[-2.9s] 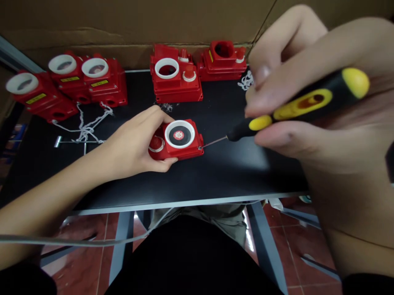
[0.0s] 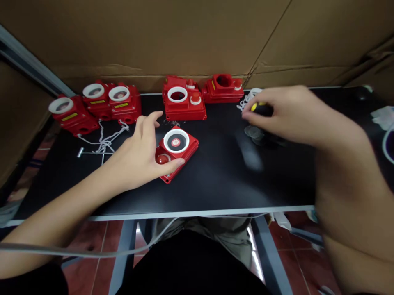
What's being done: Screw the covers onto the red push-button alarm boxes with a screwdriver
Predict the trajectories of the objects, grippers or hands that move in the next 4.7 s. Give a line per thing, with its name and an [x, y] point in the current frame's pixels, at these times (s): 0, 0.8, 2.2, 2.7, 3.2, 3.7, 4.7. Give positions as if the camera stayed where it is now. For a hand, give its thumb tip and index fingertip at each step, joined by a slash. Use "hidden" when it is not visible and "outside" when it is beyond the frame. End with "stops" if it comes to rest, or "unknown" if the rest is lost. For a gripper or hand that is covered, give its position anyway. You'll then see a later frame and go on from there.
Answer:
black and yellow screwdriver: [262, 109] [220, 134] [251, 125] [255, 121] [262, 130] [261, 133] [259, 118]
red alarm box with black dial: [175, 153] [180, 153] [184, 150] [191, 158] [192, 159] [193, 154] [189, 161]
small silver screw: [168, 176] [195, 167] [198, 162] [205, 164] [209, 164] [210, 154] [212, 153]
small silver screw: hidden [170, 172] hidden [190, 180] [196, 181] [203, 174] [208, 179]
left hand: [178, 162]/[164, 113] [179, 180]/[182, 123] [185, 176]/[184, 121] [186, 177]/[191, 129] [187, 173]/[191, 132] [181, 160]/[186, 128] [179, 171]/[180, 143]
right hand: [242, 117]/[241, 122] [215, 139]/[205, 134] [234, 136]/[239, 113] [252, 124]/[256, 111] [249, 141]/[262, 105] [242, 149]/[266, 123] [258, 131]/[248, 107]

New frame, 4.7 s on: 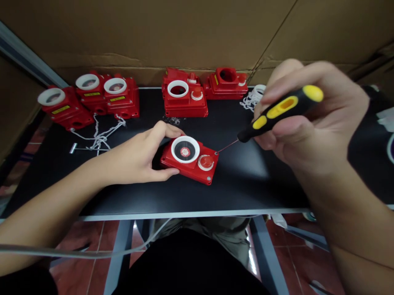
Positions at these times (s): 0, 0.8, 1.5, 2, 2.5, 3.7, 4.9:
black and yellow screwdriver: [273, 116] [271, 118] [273, 108] [279, 118] [276, 112] [271, 100] [290, 112]
small silver screw: [216, 153] [226, 154] [219, 153] [219, 150] [217, 151] [221, 150] [224, 150]
left hand: [179, 170]/[180, 141] [183, 180]/[178, 144] [182, 177]/[178, 143] [183, 177]/[178, 142] [180, 172]/[177, 142] [182, 170]/[177, 140] [180, 175]/[176, 140]
right hand: [272, 130]/[259, 103] [275, 132]/[263, 102] [278, 115]/[282, 66] [259, 151]/[289, 104] [258, 135]/[273, 78] [289, 99]/[298, 56] [313, 105]/[289, 98]

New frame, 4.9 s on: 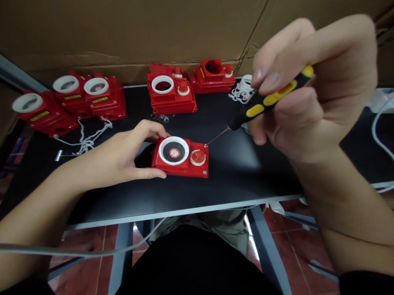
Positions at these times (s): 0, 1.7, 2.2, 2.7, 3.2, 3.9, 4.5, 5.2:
black and yellow screwdriver: [265, 102] [268, 102] [258, 98] [254, 93] [263, 102] [263, 106] [259, 96] [257, 90]
left hand: [171, 174]/[165, 139] [169, 176]/[174, 148] [171, 177]/[174, 147] stops
right hand: [284, 92]/[264, 87] [288, 80]/[259, 93] [274, 100]/[277, 69] [249, 92]/[265, 48] [260, 92]/[249, 100] [271, 122]/[244, 106] [260, 97]/[260, 79] [253, 101]/[263, 63]

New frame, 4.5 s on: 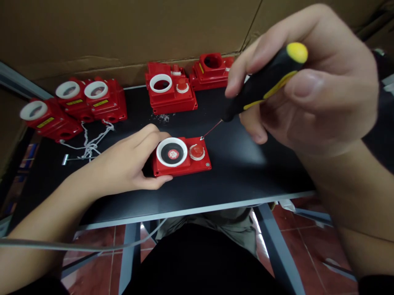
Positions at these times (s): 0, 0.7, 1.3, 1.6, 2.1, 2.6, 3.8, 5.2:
black and yellow screwdriver: [257, 88] [254, 82] [249, 79] [256, 90] [248, 80] [265, 67] [258, 84] [268, 51]
red alarm box with black dial: [182, 157] [182, 156] [182, 156] [182, 156] [182, 156] [181, 157] [180, 156] [178, 149]
small silver screw: [207, 165] [207, 165] [207, 165] [207, 165] [207, 165] [207, 165] [207, 165] [208, 151]
left hand: [167, 172]/[172, 146] [167, 173]/[172, 146] [168, 173]/[172, 146] [168, 173]/[172, 146] [168, 172]/[172, 146] [166, 169]/[171, 146] [166, 168]/[171, 145] [171, 161]/[169, 135]
right hand: [259, 89]/[257, 69] [251, 94]/[260, 50] [243, 82]/[256, 28] unknown

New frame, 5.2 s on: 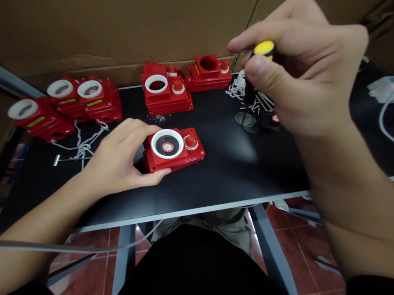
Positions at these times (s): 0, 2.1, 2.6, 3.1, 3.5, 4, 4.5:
black and yellow screwdriver: [261, 56] hidden hidden [242, 115] [241, 94] [253, 102] hidden

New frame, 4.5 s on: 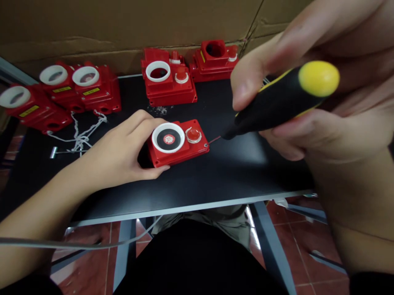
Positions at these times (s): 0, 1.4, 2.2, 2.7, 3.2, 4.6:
black and yellow screwdriver: hidden hidden [284, 96] [269, 76] [277, 82] hidden
left hand: [165, 163]/[173, 129] [170, 167]/[170, 133] [169, 166]/[171, 133] [167, 165]/[171, 134] [167, 165]/[171, 134] [175, 173]/[168, 134]

